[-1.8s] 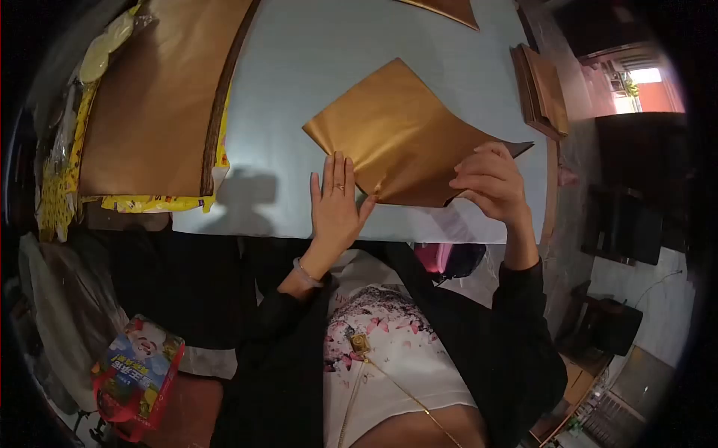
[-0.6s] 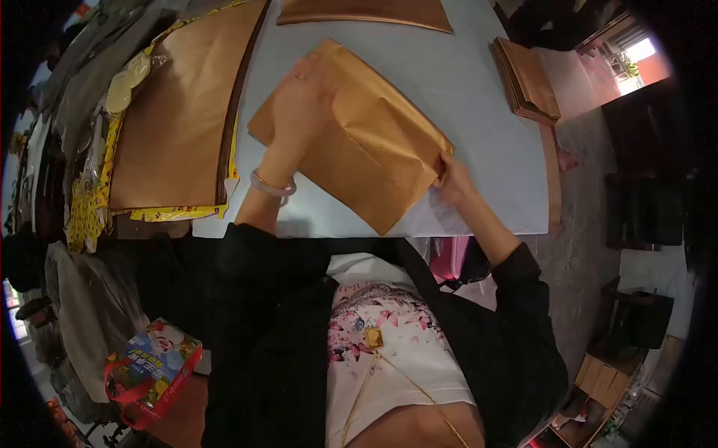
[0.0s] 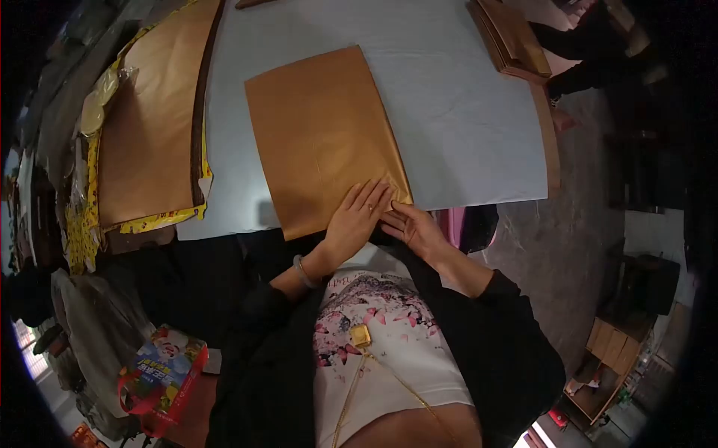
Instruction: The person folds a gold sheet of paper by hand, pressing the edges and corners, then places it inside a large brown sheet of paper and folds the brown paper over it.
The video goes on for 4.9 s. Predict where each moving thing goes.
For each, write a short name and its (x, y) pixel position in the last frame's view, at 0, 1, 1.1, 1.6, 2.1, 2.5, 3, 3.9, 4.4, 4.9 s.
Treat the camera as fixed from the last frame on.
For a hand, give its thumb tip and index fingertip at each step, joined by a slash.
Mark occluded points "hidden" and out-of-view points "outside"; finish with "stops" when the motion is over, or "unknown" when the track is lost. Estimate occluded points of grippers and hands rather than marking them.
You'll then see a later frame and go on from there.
folded gold paper sheet: (323, 137) (326, 142) (324, 141) (317, 140) (320, 143) (317, 144) (317, 141) (317, 152) (324, 152) (323, 156)
left hand: (375, 217)/(391, 188) (374, 223)/(389, 198) (373, 222)/(388, 197) (380, 224)/(391, 198) (382, 223)/(391, 196) (381, 223)/(390, 197) (380, 223)/(389, 196) (402, 229)/(397, 200) (314, 139)/(297, 113) (310, 143)/(282, 119)
right hand: (402, 199)/(393, 203) (389, 218)/(386, 231) (388, 218)/(386, 231) (393, 214)/(395, 229) (395, 190)/(387, 175) (392, 143)/(375, 125) (374, 66)/(364, 52) (395, 167)/(365, 146) stops

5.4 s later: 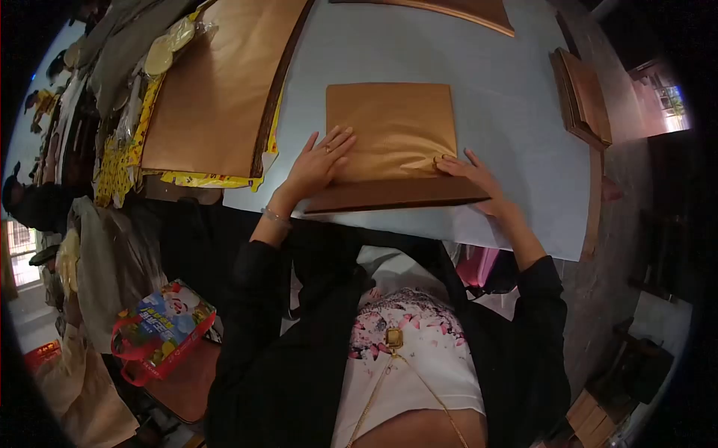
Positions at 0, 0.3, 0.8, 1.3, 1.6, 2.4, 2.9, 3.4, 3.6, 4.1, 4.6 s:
folded gold paper sheet: (393, 155) (392, 129) (385, 121) (386, 124) (382, 121) (386, 121) (385, 122) (385, 123) (384, 123) (389, 119) (389, 119)
left hand: (345, 159)/(354, 138) (327, 160)/(340, 149) (331, 156)/(327, 162) unknown
right hand: (458, 185)/(440, 165) (459, 147)/(458, 162) (449, 131)/(458, 122) (448, 132)/(446, 120) (448, 134)/(445, 120) (450, 139)/(447, 123) (452, 138)/(449, 122) (451, 139)/(446, 121) (451, 139)/(449, 124) stops

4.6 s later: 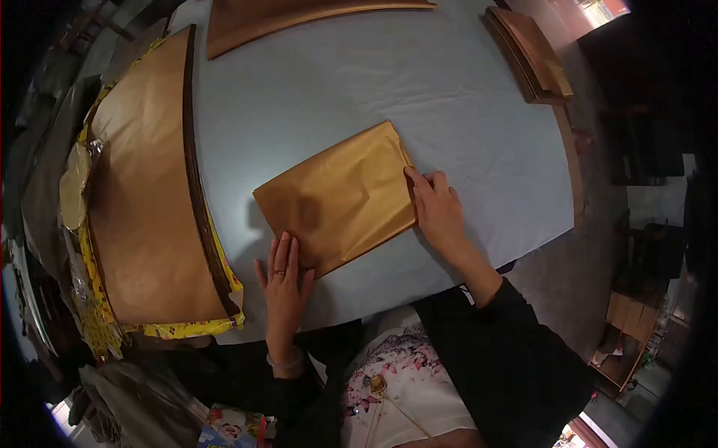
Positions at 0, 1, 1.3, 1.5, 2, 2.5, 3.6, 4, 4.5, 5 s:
folded gold paper sheet: (339, 198) (341, 206) (341, 206) (340, 206) (343, 202) (352, 199) (354, 201) (352, 201) (345, 205) (346, 204)
left hand: (309, 272)/(294, 240) (305, 208)/(288, 198) (307, 204)/(281, 180) (302, 204)/(277, 182) stops
right hand: (417, 192)/(411, 171) (417, 193)/(408, 172) (416, 193)/(409, 174) (417, 194)/(410, 173) (419, 196)/(411, 172) (444, 184)/(439, 176) (432, 209)/(438, 215) (429, 210)/(439, 211) (377, 170)/(377, 134) (379, 168)/(383, 133)

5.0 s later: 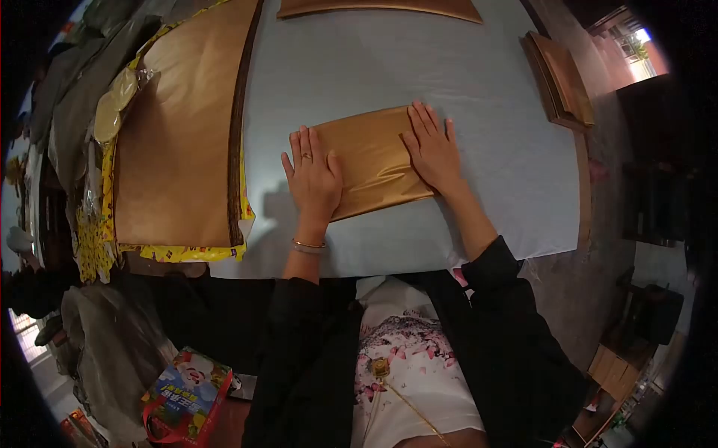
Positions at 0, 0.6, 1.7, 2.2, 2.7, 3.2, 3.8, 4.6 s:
right hand: (405, 135)/(414, 108) (405, 135)/(415, 108) (410, 134)/(413, 110) (409, 135)/(413, 108) (408, 134)/(413, 107) (408, 135)/(415, 108) (354, 167)/(356, 136) (414, 155)/(420, 127)

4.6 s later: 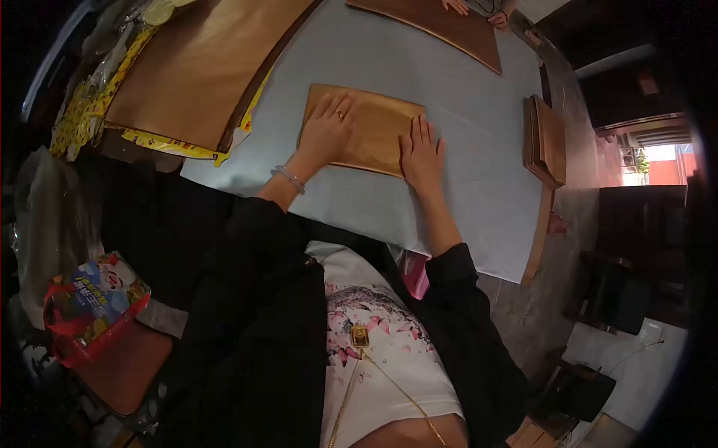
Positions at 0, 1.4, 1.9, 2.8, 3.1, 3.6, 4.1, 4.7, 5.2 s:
folded gold paper sheet: (363, 129) (388, 125) (378, 126) (368, 154) (362, 154) (347, 158) (358, 160) (394, 167) (442, 184)
left hand: (359, 127)/(358, 99) (343, 139)/(328, 110) (342, 138)/(325, 111) unknown
right hand: (405, 136)/(417, 119) (351, 130)/(355, 106) (405, 119)/(416, 103) (387, 212)/(393, 188) (388, 211)/(393, 187) (313, 156)/(302, 136) (318, 144)/(316, 118) (408, 197)/(417, 196) (418, 208)/(409, 197)

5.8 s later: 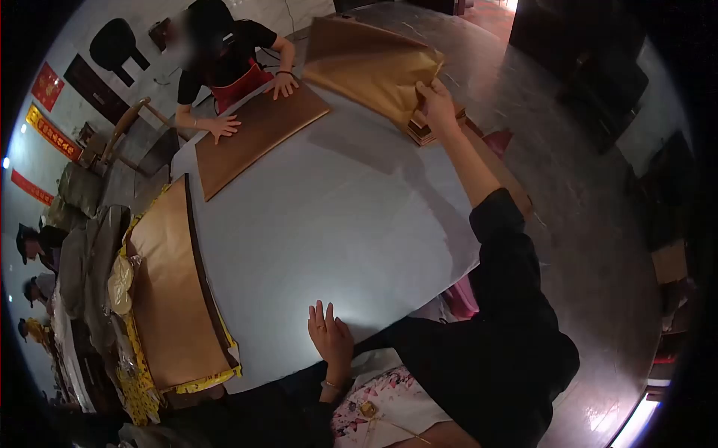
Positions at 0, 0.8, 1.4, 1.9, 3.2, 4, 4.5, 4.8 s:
folded gold paper sheet: (370, 69) (415, 94) (414, 97) (411, 98) (321, 209) stops
left hand: (337, 320)/(331, 306) (336, 321)/(330, 305) (336, 320)/(331, 305) (336, 321)/(330, 306) (232, 388)/(223, 384) (199, 365)/(192, 356) (196, 366)/(195, 358) (195, 367)/(203, 359)
right hand: (418, 79)/(413, 73) (452, 110)/(453, 111) (438, 112)/(439, 105) (443, 122)/(447, 106) (248, 358)/(236, 358) (226, 356)/(213, 360) (214, 357)/(211, 355) (205, 345)/(207, 344)

